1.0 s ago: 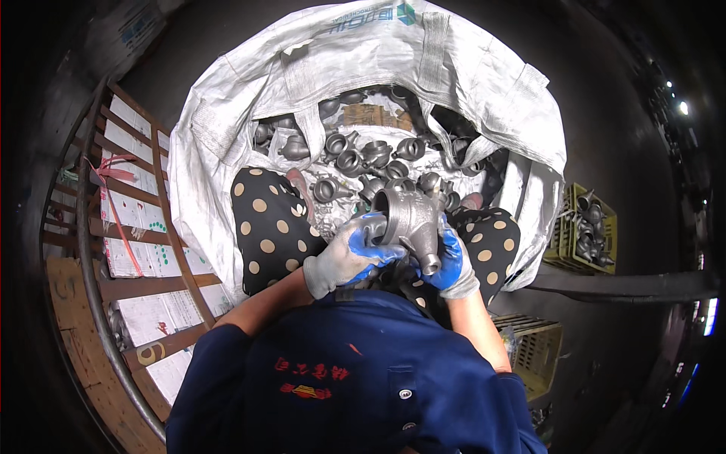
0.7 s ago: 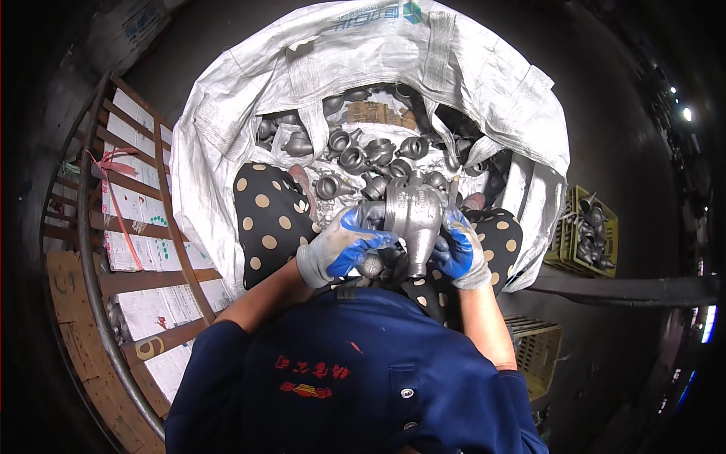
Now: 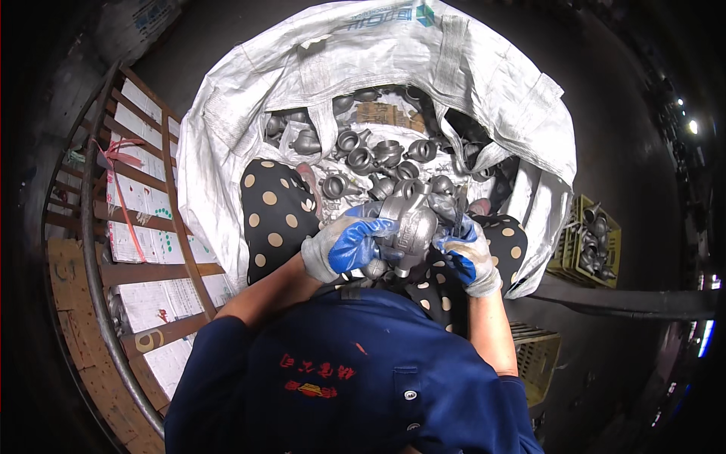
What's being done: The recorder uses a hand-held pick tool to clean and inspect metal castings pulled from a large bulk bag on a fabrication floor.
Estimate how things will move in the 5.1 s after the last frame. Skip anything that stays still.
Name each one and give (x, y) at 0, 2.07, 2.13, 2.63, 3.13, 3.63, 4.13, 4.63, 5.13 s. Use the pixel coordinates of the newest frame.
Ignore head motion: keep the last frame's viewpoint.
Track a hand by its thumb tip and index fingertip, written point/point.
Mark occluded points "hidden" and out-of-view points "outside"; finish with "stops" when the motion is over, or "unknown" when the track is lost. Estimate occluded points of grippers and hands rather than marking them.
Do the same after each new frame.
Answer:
grey metal casting with spout: (336, 186) (336, 186) (336, 186) (341, 192) (364, 173) (418, 205) (420, 233) (417, 225) (420, 225)
slim metal pick tool: (461, 209) (432, 216) (434, 217) (431, 231) (435, 226) (453, 212) (475, 193) (465, 209) (495, 227)
left hand: (382, 229)/(398, 216) (196, 87)/(208, 79) (276, 92)/(284, 92) (348, 203)/(335, 203) (357, 177)/(360, 176) (392, 222)/(399, 198) (391, 258)/(410, 230) (398, 241)/(414, 230) (388, 242)/(406, 219)
right hand: (437, 236)/(434, 207) (436, 235)/(433, 220) (434, 235)/(430, 220) (433, 250)/(428, 238) (435, 240)/(430, 230) (453, 205)/(436, 199) (448, 211)/(446, 195) (441, 225)/(443, 194) (471, 241)/(464, 226)

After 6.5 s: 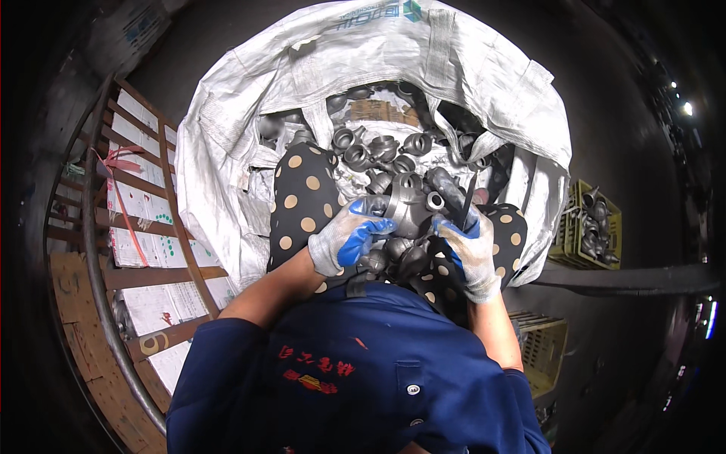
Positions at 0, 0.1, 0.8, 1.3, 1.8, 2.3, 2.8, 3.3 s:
grey metal casting with spout: (410, 205) (408, 205) (401, 187) (400, 187) (400, 190) (402, 191) (403, 195) (393, 203)
slim metal pick tool: (468, 200) (466, 201) (428, 222) (417, 216) (421, 217) (422, 216) (418, 226) (434, 244)
left hand: (390, 229)/(401, 213) (387, 228)/(399, 211) (383, 212)/(398, 199) (380, 238)/(389, 228) (379, 241)/(389, 227) (380, 240)/(390, 223) (383, 254)/(391, 227) (366, 205)/(377, 191)
right hand: (437, 225)/(441, 193) (435, 225)/(440, 189) (440, 256)/(439, 221) (434, 256)/(424, 224) (438, 251)/(432, 227) (444, 247)/(436, 223) (442, 252)/(432, 228) (449, 273)/(439, 252)

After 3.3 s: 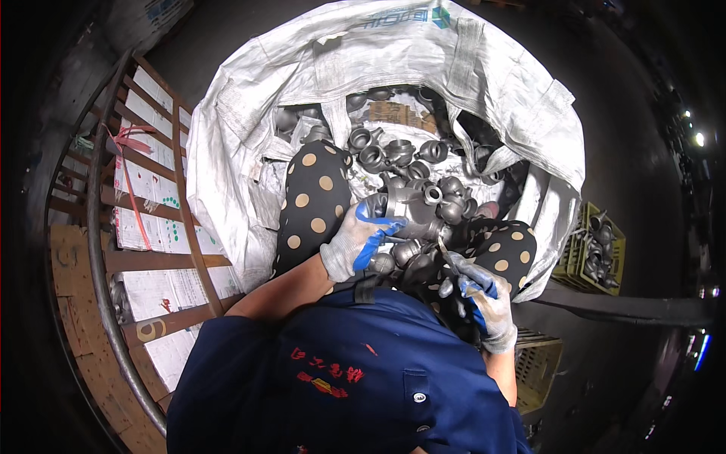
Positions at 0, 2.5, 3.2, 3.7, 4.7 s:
slim metal pick tool: (447, 255) (479, 272) hidden hidden (512, 272)
rectangular metal plate with yellow paste: hidden (509, 360) (509, 360) (487, 358) (522, 277)
left hand: (384, 210)/(396, 197) (129, 100)/(137, 89) (339, 114)/(345, 106) (357, 128)/(364, 123) (459, 279)/(470, 272)
right hand: (459, 286)/(451, 264) (481, 281)/(482, 278) (469, 376)/(475, 374) (456, 371)/(453, 374) (503, 300)/(515, 281)

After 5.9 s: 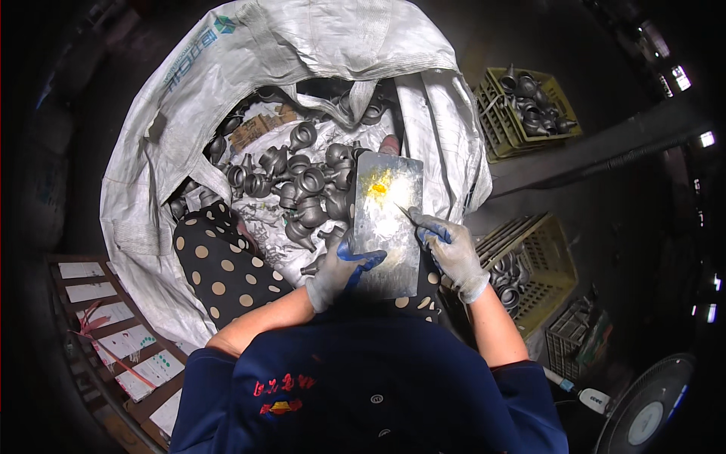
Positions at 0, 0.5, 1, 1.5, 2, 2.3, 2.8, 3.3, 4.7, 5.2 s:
slim metal pick tool: (408, 215) (417, 188) (436, 217) (478, 263) hidden hidden hidden (423, 236) (411, 221) (408, 218)
rectangular metal plate with yellow paste: (386, 225) (391, 227) (399, 222) (397, 222) (401, 228) (399, 228) (396, 227) (383, 230) stops
left hand: (373, 251)/(376, 229) (374, 253)/(377, 230) (369, 253)/(373, 233) (356, 251)/(365, 241) (361, 253)/(369, 242) (356, 255)/(371, 251) (373, 249)/(378, 231) (380, 250)/(384, 234) stops
right hand: (426, 234)/(417, 219) (432, 211)/(425, 195) (435, 225)/(436, 214) (476, 269)/(474, 268) (487, 289)/(485, 284) (485, 289)/(485, 282) (477, 302)/(477, 297) (441, 260)/(437, 243) (431, 239)/(422, 224) (434, 238)/(427, 222)

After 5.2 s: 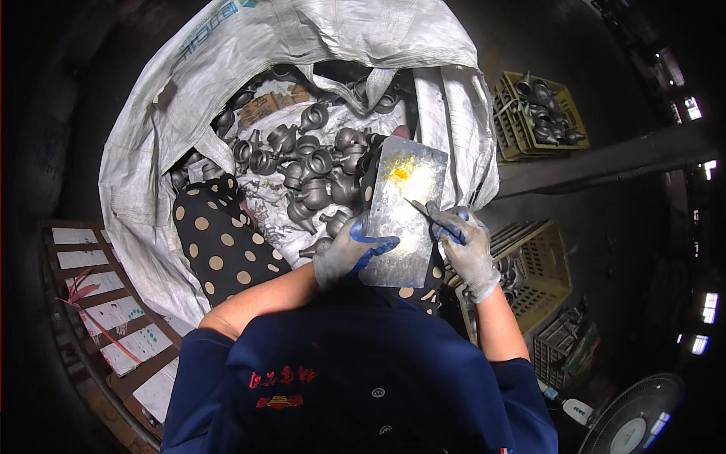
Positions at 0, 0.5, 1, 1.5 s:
slim metal pick tool: (419, 208) (423, 199) (412, 238) (405, 234)
right hand: (442, 230)/(437, 213) (442, 225)/(435, 206) (434, 263)/(432, 247) (421, 260)/(419, 237)

